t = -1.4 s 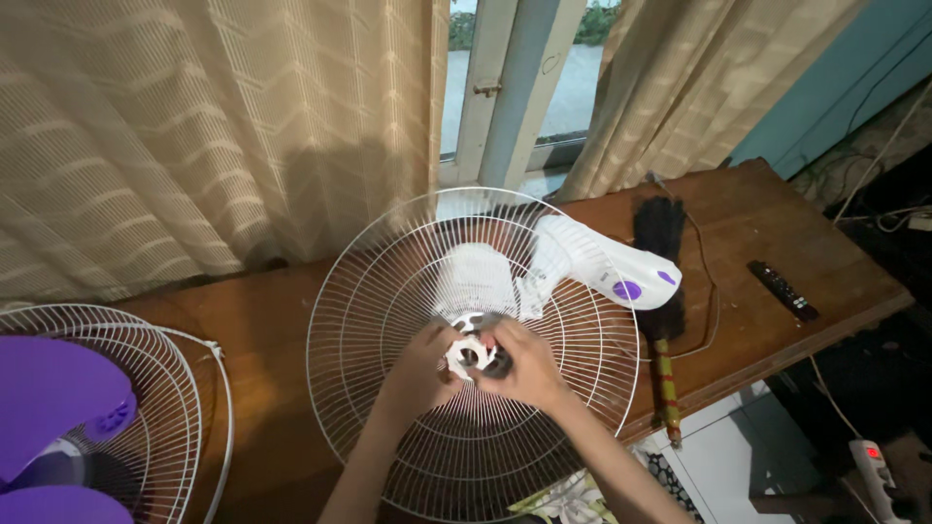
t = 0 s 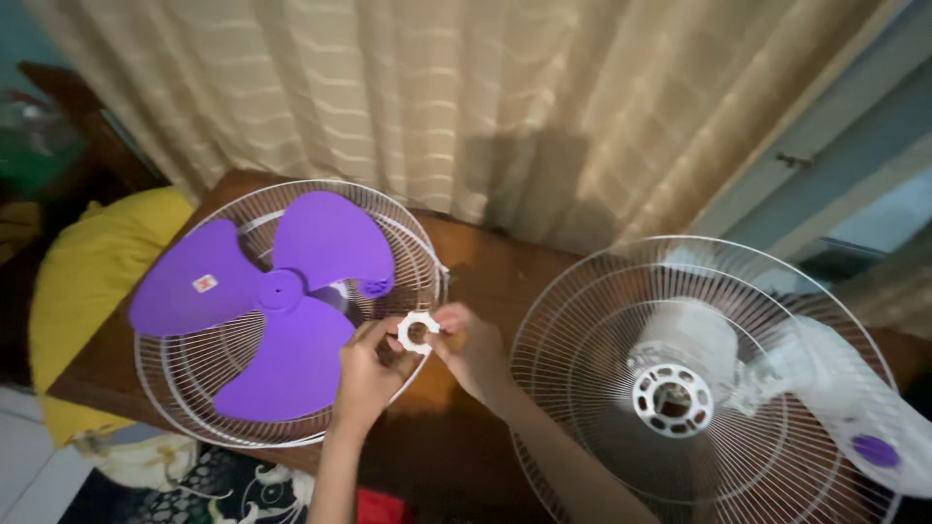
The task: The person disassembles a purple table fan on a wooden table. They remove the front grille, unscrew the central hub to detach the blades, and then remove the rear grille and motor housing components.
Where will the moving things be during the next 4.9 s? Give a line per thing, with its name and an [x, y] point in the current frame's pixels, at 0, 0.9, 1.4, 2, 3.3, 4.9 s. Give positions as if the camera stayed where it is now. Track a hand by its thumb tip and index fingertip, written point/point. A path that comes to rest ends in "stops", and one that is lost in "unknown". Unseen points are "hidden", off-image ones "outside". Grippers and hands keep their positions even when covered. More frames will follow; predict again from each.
white plastic lock nut: [418, 332] [368, 342] stops
white wire rear fan grille: [684, 393] [684, 393] [658, 404] [650, 412] [492, 329] [290, 300]
left hand: [415, 354]/[406, 324] [475, 339]/[460, 312] [513, 353]/[514, 344] [506, 364]/[516, 354] [306, 399]/[314, 376] [213, 320]/[181, 297]
right hand: [427, 336]/[436, 319] [537, 359]/[545, 346] [799, 499]/[863, 507] [803, 517]/[824, 505] [687, 358]/[681, 333] [456, 322]/[468, 298]

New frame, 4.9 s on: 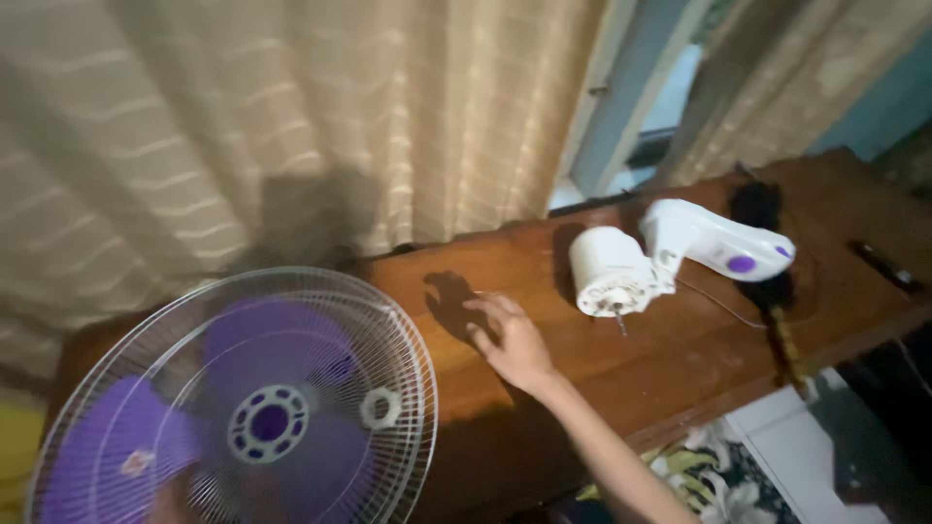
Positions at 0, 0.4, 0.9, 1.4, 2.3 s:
white wire rear fan grille: [255, 422] [270, 380] stops
black feather duster: [766, 274] [766, 274] [780, 287] [797, 219] [759, 289]
white fan motor with mounting arm: [666, 258] [666, 258] [692, 261] [689, 258] [689, 253]
left hand: [239, 470]/[189, 469] [600, 379]/[572, 339] [653, 297]/[633, 232] [645, 302]/[620, 248] [624, 321]/[582, 254]
right hand: [472, 327]/[468, 303] [712, 329]/[714, 307] [769, 314]/[800, 307] [808, 275]/[807, 264] [798, 319]/[774, 293]

